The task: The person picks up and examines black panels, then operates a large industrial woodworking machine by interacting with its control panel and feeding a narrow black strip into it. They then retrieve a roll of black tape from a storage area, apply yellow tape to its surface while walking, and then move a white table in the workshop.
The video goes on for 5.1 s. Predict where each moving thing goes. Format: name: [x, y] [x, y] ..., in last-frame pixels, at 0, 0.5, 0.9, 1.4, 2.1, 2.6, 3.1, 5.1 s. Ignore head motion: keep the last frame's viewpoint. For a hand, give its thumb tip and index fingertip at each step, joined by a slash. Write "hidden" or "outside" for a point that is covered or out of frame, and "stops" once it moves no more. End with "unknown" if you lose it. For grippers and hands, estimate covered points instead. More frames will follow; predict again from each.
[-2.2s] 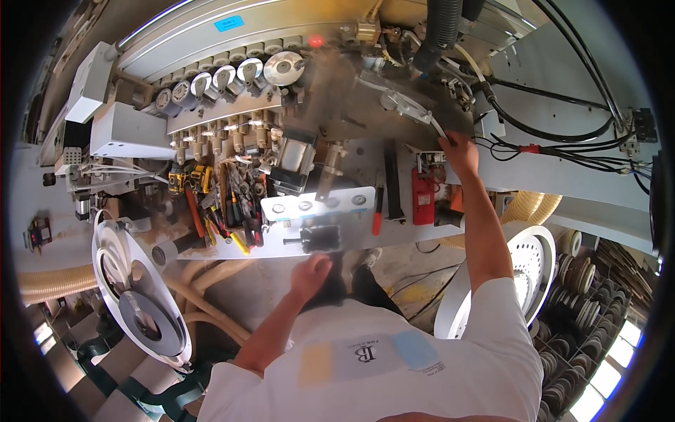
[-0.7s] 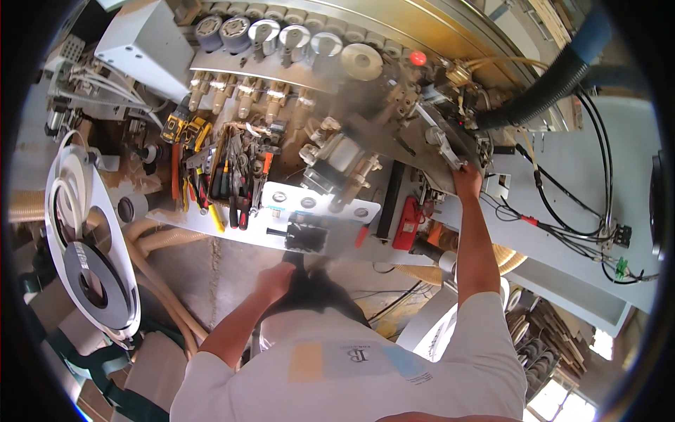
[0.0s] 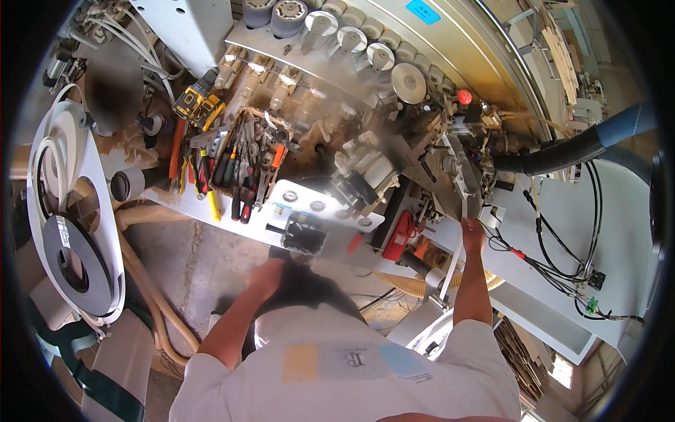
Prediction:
left hand: [279, 268]/[281, 264] [277, 269]/[278, 264] [280, 267]/[281, 261] [283, 266]/[284, 261] [298, 255]/[298, 260] [306, 253]/[309, 252] [343, 253]/[347, 254] [185, 321]/[182, 314]
right hand: [463, 218]/[467, 219] [466, 208]/[469, 211] [466, 209]/[469, 211] [461, 212]/[467, 212] [587, 283]/[598, 286] [585, 283]/[594, 284] [354, 307]/[362, 288] unknown

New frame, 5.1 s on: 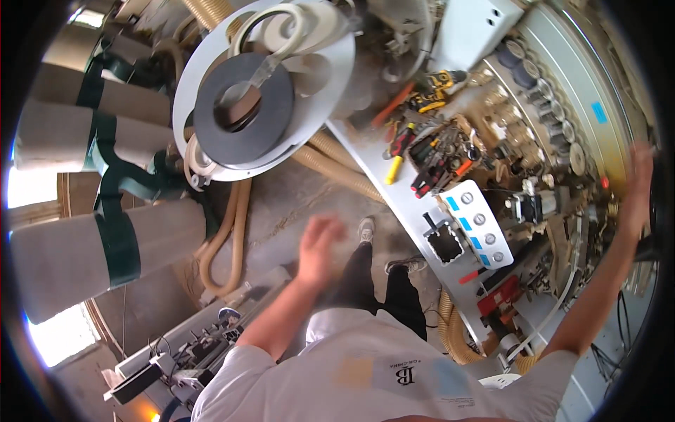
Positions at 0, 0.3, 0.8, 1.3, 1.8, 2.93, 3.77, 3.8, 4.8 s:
black edge banding roll: [243, 109] [243, 109] [242, 107] [227, 82] [454, 310] outside outside outside outside
left hand: [335, 224]/[337, 217] [267, 179]/[248, 138] [254, 163]/[249, 124] [211, 146]/[213, 100] [364, 314]/[439, 314] outside outside outside outside

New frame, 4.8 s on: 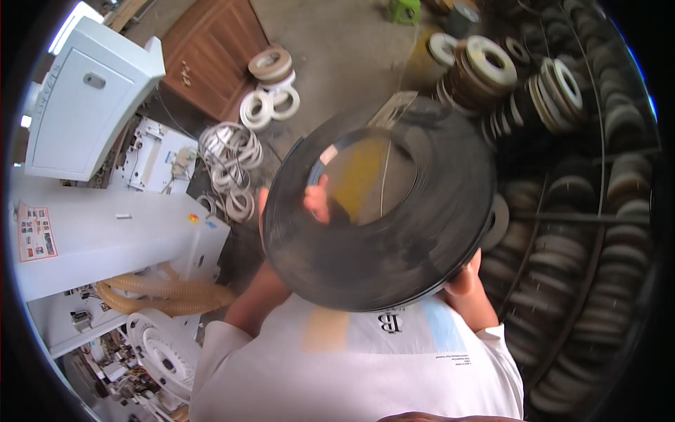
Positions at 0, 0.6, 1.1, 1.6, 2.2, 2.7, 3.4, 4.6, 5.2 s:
black edge banding roll: [378, 200] [321, 18] outside [195, 0] [196, 16] stops
yellow adhesive tape roll: hidden hidden hidden hidden hidden hidden [187, 48] [159, 9] outside
left hand: [262, 188]/[322, 176] [268, 18]/[298, 10] outside outside/[198, 2] [213, 3]/[199, 10] [207, 6]/[196, 13] [195, 28]/[196, 32] [165, 5]/[163, 11] outside
right hand: [460, 264]/[436, 200] [382, 31]/[370, 39] [377, 1]/[378, 8] outside outside outside [204, 2]/[205, 6] [160, 13]/[159, 16] outside

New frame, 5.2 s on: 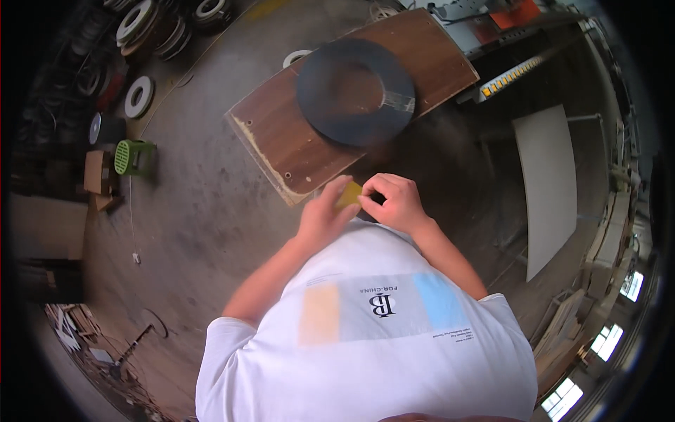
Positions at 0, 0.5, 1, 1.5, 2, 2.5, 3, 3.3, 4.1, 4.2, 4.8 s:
black edge banding roll: [354, 92] [354, 91] [355, 93] [352, 94] [351, 93] [352, 95] [346, 99] [356, 114] [354, 133] [353, 134] [357, 128]
yellow adhesive tape roll: [349, 194] [300, 212] [322, 183] [333, 140] [336, 132] [339, 136] [308, 169] [333, 133] [382, 107] [388, 112] [419, 101]
left hand: [354, 208]/[347, 179] [301, 203]/[299, 208] [314, 170]/[314, 177] [331, 123]/[331, 129] [330, 117]/[333, 124] [333, 147]/[322, 137] [310, 173]/[299, 155] [321, 139]/[315, 112] [359, 123]/[360, 114] [360, 128]/[359, 116] [365, 140]/[363, 114]
right hand: [367, 196]/[373, 194] [341, 152]/[345, 146] [351, 148]/[354, 124] [352, 149]/[353, 120] [352, 149]/[356, 109] [353, 149]/[350, 115] [354, 140]/[355, 109] [388, 106]/[370, 93] [402, 136]/[384, 102] [415, 118]/[407, 86] [420, 91]/[406, 87]

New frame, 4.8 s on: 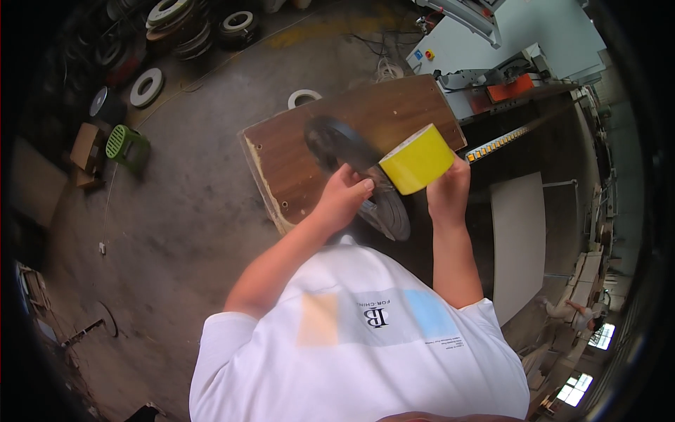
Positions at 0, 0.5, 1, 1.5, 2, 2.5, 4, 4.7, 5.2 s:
black edge banding roll: [359, 174] [348, 170] [369, 192] [484, 254] [478, 303] [439, 300] [131, 48] [197, 31] outside
yellow adhesive tape roll: [418, 159] [365, 200] [306, 226] [412, 295] [429, 307] [366, 181] hidden hidden hidden
left hand: [370, 184]/[371, 162] [337, 195]/[329, 170] [323, 246]/[325, 238] [424, 329]/[417, 323] [429, 318]/[422, 319] [362, 200]/[368, 185] [132, 104]/[129, 94] [191, 53]/[187, 56] outside
right hand: [427, 152]/[416, 146] [405, 186]/[404, 138] [382, 241]/[385, 193] [496, 289]/[468, 285] [494, 315]/[479, 316] [429, 314]/[439, 303] [139, 96]/[147, 87] [291, 50]/[294, 54] [318, 27]/[316, 30]

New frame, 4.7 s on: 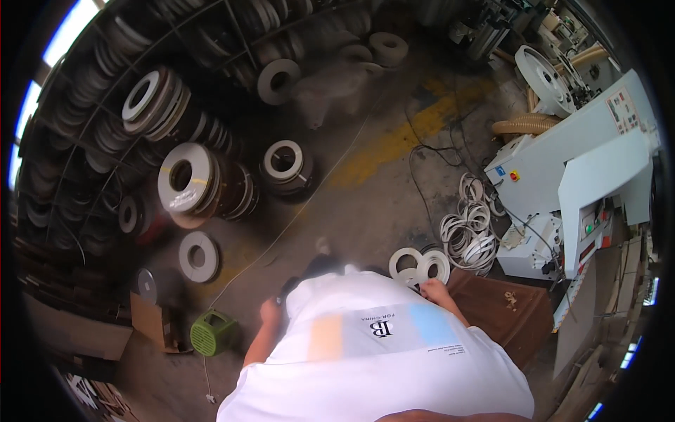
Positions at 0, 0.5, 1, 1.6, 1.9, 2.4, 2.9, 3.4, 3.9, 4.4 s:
black edge banding roll: [288, 289] [320, 131] [360, 31] [358, 10] [358, 26] [350, 28] [350, 28] hidden hidden hidden
left hand: [286, 301]/[280, 301] [305, 156]/[304, 151] [338, 55]/[338, 50] [342, 26]/[340, 23] [342, 39]/[340, 37] [348, 61]/[345, 62] [345, 70]/[342, 71] [373, 60]/[369, 62] [396, 88]/[392, 91] [410, 118]/[407, 122]
right hand: [419, 284]/[423, 287] [418, 205]/[415, 206] [453, 115]/[451, 118] [453, 97]/[452, 101] [451, 87]/[451, 89] [448, 79]/[446, 82] [430, 49]/[430, 52] [440, 58]/[440, 62] [437, 47]/[437, 50] [405, 47]/[407, 50]

